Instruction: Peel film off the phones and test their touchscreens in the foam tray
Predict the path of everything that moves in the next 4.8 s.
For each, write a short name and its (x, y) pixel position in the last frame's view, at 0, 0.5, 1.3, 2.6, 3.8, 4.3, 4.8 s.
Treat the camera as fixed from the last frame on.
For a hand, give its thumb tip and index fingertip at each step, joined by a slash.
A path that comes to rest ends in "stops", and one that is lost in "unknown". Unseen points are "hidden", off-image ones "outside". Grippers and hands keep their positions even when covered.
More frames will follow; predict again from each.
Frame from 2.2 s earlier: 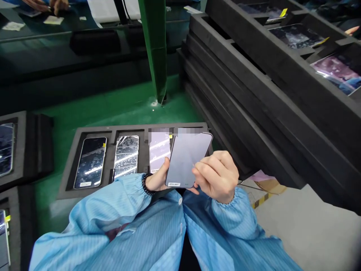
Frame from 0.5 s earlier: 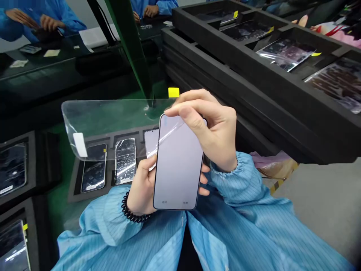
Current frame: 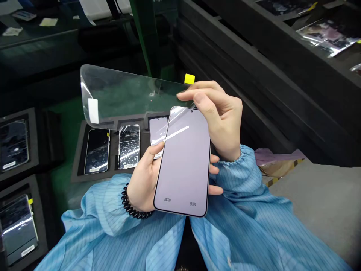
smartphone with lit screen: (184, 160) (186, 152) (194, 136) stops
smartphone with lit screen: (158, 134) (158, 134) (158, 134) (164, 142) (190, 176) (189, 172) (192, 170)
clear film with yellow tab: (135, 98) (186, 152) (194, 136) stops
clear film with yellow tab: (158, 134) (158, 134) (158, 134) (164, 142) (192, 179) (190, 176) (198, 160)
left hand: (167, 138)/(209, 149) (168, 135)/(204, 142) (186, 130)/(184, 114) (155, 123)/(187, 129) (169, 152)/(199, 158) (166, 147)/(208, 159) unknown
right hand: (195, 91)/(178, 99) (206, 93)/(197, 117) (214, 136)/(207, 143) (205, 132)/(197, 140) (216, 195)/(216, 189) (216, 192)/(215, 188) (194, 130)/(203, 146)

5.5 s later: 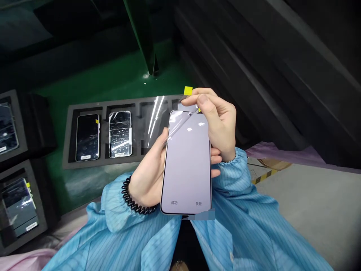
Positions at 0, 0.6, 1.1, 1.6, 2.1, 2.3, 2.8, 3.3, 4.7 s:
smartphone with lit screen: (187, 160) (154, 133) (148, 125) stops
clear film with yellow tab: (158, 120) (154, 133) (148, 125) stops
left hand: (168, 128)/(213, 140) (134, 117)/(155, 113) (130, 141)/(134, 123) (140, 163)/(142, 143) (142, 163)/(142, 142) (142, 162)/(140, 141) (142, 162)/(139, 140) (141, 162)/(137, 142) (130, 146)/(123, 124)
right hand: (197, 97)/(178, 104) (234, 128)/(217, 140) (195, 147)/(187, 145) (190, 148)/(185, 141) (190, 149)/(185, 139) (189, 149)/(185, 138) (189, 150)/(186, 137) (190, 150)/(187, 134) (195, 139)/(193, 123)

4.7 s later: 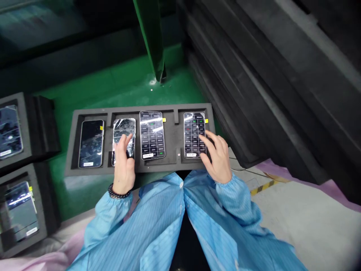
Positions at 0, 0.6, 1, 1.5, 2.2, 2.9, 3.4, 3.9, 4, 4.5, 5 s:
left hand: (134, 159)/(127, 136) (136, 143)/(139, 122) (150, 141)/(153, 125) (145, 140)/(150, 125) (146, 139)/(152, 126) (147, 139)/(153, 126) (147, 139)/(153, 127) (156, 144)/(161, 131) (158, 144)/(163, 132) (168, 146)/(171, 132) (166, 150)/(169, 135)
right hand: (201, 153)/(199, 136) (199, 136)/(199, 122) (198, 136)/(198, 123) (202, 132)/(201, 126) (210, 129)/(199, 125) (210, 134)/(199, 130) (198, 143)/(191, 131) (203, 143)/(201, 131) (202, 143)/(199, 131) (201, 143)/(201, 130) (203, 144)/(203, 130)

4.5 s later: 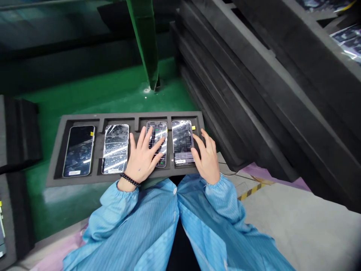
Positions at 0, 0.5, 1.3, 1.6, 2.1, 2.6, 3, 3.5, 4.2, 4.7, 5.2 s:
left hand: (161, 151)/(164, 137) (160, 155)/(163, 141) (72, 143)/(51, 137) (48, 157)/(42, 154) (99, 163)/(63, 154) (101, 158)/(71, 142) (87, 161)/(58, 149) (83, 182)/(61, 166) (63, 175)/(62, 161) (72, 168)/(78, 155) (63, 174)/(67, 159)
right hand: (193, 148)/(192, 135) (195, 149)/(194, 136) (189, 163)/(186, 150) (189, 144)/(187, 132) (142, 150)/(139, 146) (147, 149)/(132, 149) (139, 149)/(130, 144) (132, 159)/(123, 159) (130, 146)/(123, 140) (123, 150)/(113, 143) (126, 148)/(118, 145)

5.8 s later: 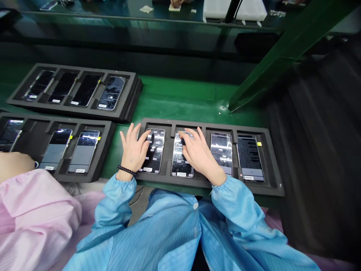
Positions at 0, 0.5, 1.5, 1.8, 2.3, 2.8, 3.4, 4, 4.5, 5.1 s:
left hand: (147, 140)/(150, 131) (147, 139)/(150, 127) (160, 149)/(163, 130) (156, 148)/(160, 129) (146, 156)/(152, 139) (144, 165)/(152, 144) (142, 169)/(147, 150) (156, 175)/(161, 150) (143, 175)/(151, 152) (139, 173)/(142, 150)
right hand: (186, 146)/(179, 136) (196, 146)/(188, 140) (194, 145)/(190, 137) (187, 145)/(182, 135) (189, 154)/(179, 146) (198, 161)/(189, 155) (186, 164)/(177, 160) (188, 157)/(179, 147) (196, 161)/(186, 152) (189, 173)/(178, 171)

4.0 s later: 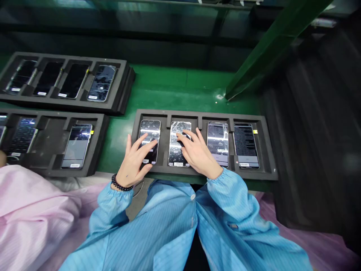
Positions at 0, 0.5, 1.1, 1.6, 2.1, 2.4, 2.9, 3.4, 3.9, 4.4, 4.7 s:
left hand: (152, 165)/(157, 141) (140, 165)/(146, 142) (136, 164)/(138, 141) (138, 169)/(144, 148) (136, 176)/(142, 151) (127, 180)/(134, 154) (129, 183)/(136, 158) (148, 159)/(141, 127) (155, 156)/(150, 124) (133, 153)/(138, 140) (137, 153)/(140, 140)
right hand: (185, 147)/(176, 138) (193, 150)/(183, 142) (186, 163)/(175, 161) (192, 164)/(182, 165) (195, 171)/(185, 173) (189, 169)/(177, 170) (183, 169)/(170, 169) (199, 160)/(185, 161) (197, 168)/(183, 167) (194, 162)/(183, 162) (195, 161)/(184, 161)

